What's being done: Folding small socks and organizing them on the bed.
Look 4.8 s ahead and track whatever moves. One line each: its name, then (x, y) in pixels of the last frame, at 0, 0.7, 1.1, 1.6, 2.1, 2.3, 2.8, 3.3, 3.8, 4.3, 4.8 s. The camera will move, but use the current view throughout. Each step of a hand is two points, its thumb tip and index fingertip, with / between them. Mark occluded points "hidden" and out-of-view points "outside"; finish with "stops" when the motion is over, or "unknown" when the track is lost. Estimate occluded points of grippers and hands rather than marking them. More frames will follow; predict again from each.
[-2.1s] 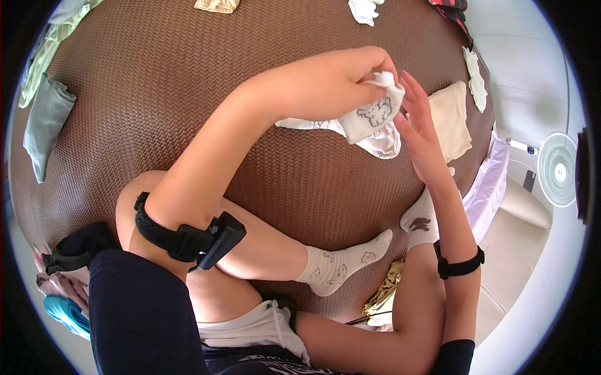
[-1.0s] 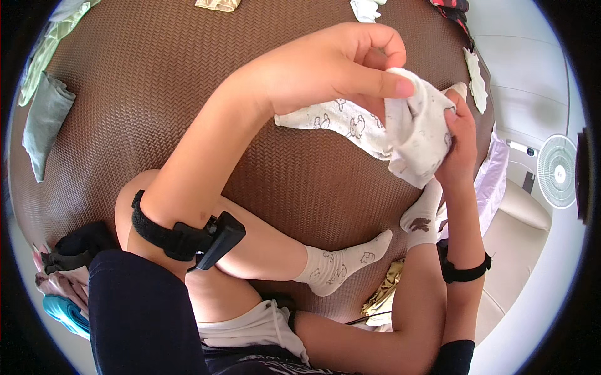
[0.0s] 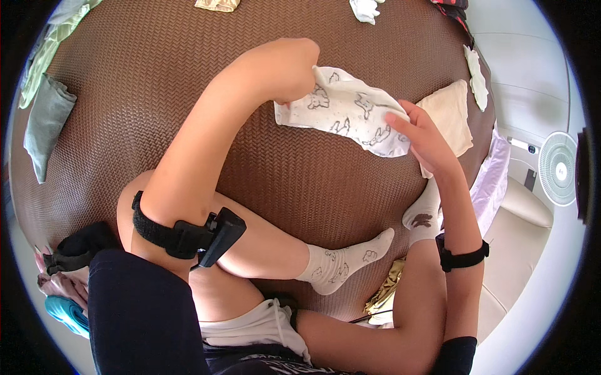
white sock with bunny print: (355, 103) (337, 99) (346, 98) (349, 97) (362, 92) (354, 90) stops
left hand: (305, 86)/(298, 75) (282, 72)/(269, 73) (301, 103)/(302, 94) (302, 108)/(329, 67) (309, 113)/(332, 57) (307, 117)/(330, 54) (327, 103)/(330, 49) (323, 93)/(330, 50) stops
right hand: (383, 116)/(379, 120) (367, 104)/(359, 115) (375, 88)/(367, 99) (380, 96)/(379, 98) (414, 107)/(415, 76) (396, 111)/(399, 87) (393, 111)/(401, 92) (396, 92)/(396, 94) (392, 102)/(395, 99) (398, 100)/(399, 98) (409, 95)/(413, 95)

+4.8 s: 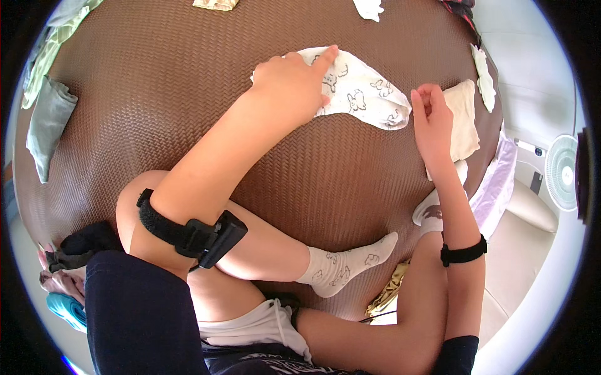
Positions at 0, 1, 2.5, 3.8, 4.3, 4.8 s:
right hand: (414, 95)/(418, 95) (395, 133)/(396, 125) (400, 106)/(404, 105) (384, 128)/(379, 116) (384, 135)/(375, 106) (390, 119)/(389, 115)

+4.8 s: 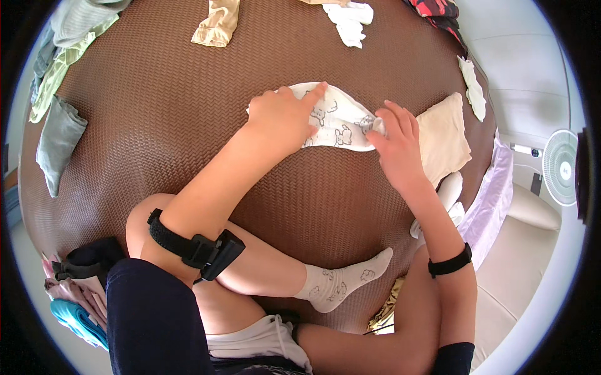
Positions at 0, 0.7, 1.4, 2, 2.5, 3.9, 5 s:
white sock with bunny print: (341, 119) (337, 120) (338, 120) (339, 120) (338, 119) (339, 115) (329, 112)
right hand: (378, 140)/(376, 136) (374, 150)/(359, 135) (387, 150)/(369, 149) (366, 151)/(356, 149) (376, 138)/(373, 123) (359, 145)/(351, 136) (338, 140)/(326, 125)

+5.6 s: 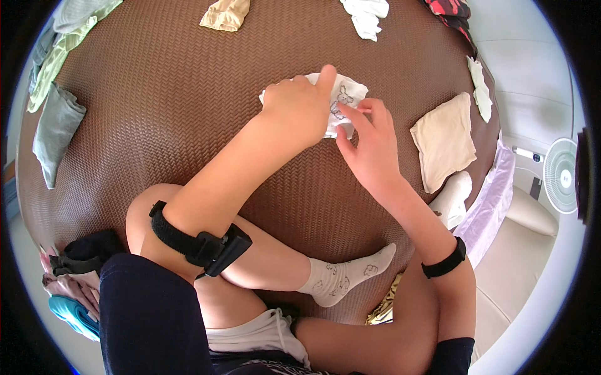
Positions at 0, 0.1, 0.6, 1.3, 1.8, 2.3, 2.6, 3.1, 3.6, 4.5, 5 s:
white sock with bunny print: (343, 99) (346, 98) (341, 95) (303, 127) (312, 116) (311, 125) (336, 132) (343, 125) (349, 120) (364, 125) (360, 119)
white sock with bunny print: hidden hidden hidden (303, 127) (309, 121) (309, 130) (333, 136) (343, 125) (349, 120) (364, 125) (360, 119)
left hand: (317, 109)/(330, 74) (315, 115)/(329, 84) (313, 116)/(324, 86) (321, 92)/(305, 87) (296, 101)/(311, 81) (299, 104)/(321, 91) (324, 112)/(341, 102) (323, 112)/(337, 103) (326, 115)/(342, 100) (348, 117)/(370, 91) (342, 112)/(358, 89)
right hand: (343, 131)/(342, 108) (347, 133)/(348, 110) (345, 133)/(337, 110) (321, 154)/(306, 131) (316, 165)/(309, 149) (327, 152)/(322, 138) (335, 131)/(348, 111) (345, 138)/(352, 116) (354, 138)/(359, 112) (369, 125)/(356, 118) (352, 138)/(365, 100)

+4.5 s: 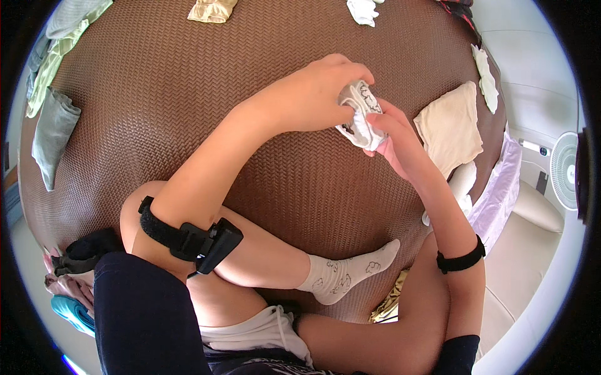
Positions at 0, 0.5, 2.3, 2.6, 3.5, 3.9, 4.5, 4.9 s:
white sock with bunny print: (362, 115) (359, 109) (378, 94) (399, 86) (405, 99) (414, 102) (412, 95) (408, 109)
white sock with bunny print: (362, 115) (359, 109) (378, 94) (399, 86) (405, 99) (414, 102) (412, 95) (408, 109)
left hand: (346, 107)/(368, 79) (340, 102)/(356, 77) (345, 74)/(374, 30) (368, 80)/(388, 32) (360, 95)/(413, 82) (360, 84)/(399, 75) (363, 72)/(373, 48) (365, 59)/(382, 49)
right hand: (368, 115)/(355, 107) (351, 129)/(364, 88) (416, 132)/(404, 92) (430, 103)/(423, 76) (417, 103)/(406, 90) (443, 90)/(418, 75) (451, 92)/(424, 71) (444, 88)/(413, 69)

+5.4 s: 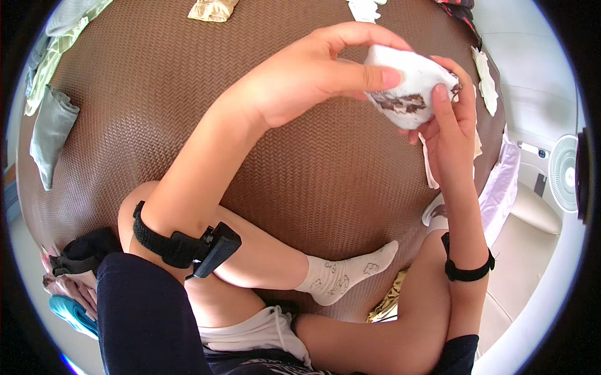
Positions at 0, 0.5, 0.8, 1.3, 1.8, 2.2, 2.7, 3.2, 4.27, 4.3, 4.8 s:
white sock with bunny print: (409, 89) (389, 120) (387, 121) (408, 119) (399, 114) (376, 86) (384, 85) (372, 119) (222, 6) (204, 4) (138, 27)
white sock with bunny print: (409, 89) (389, 120) (387, 121) (408, 119) (399, 114) (376, 86) (384, 85) (372, 119) (222, 6) (204, 4) (138, 27)
left hand: (396, 78)/(405, 52) (395, 106)/(391, 98) (397, 93)/(393, 98) (391, 61)/(384, 62) (380, 47)/(375, 48) (358, 65)/(359, 38) (377, 71)/(370, 53) (370, 75)/(369, 73) (233, 20)/(222, 13) (215, 17)/(209, 11) (213, 11)/(210, 10)
right hand: (429, 91)/(429, 59) (421, 93)/(411, 96) (419, 90)/(401, 102) (461, 89)/(435, 84) (458, 94)/(443, 95) (427, 81)/(417, 83) (414, 107)/(410, 69) (383, 116)/(374, 94) (337, 156)/(333, 109) (335, 156)/(330, 110) (322, 145)/(313, 104)

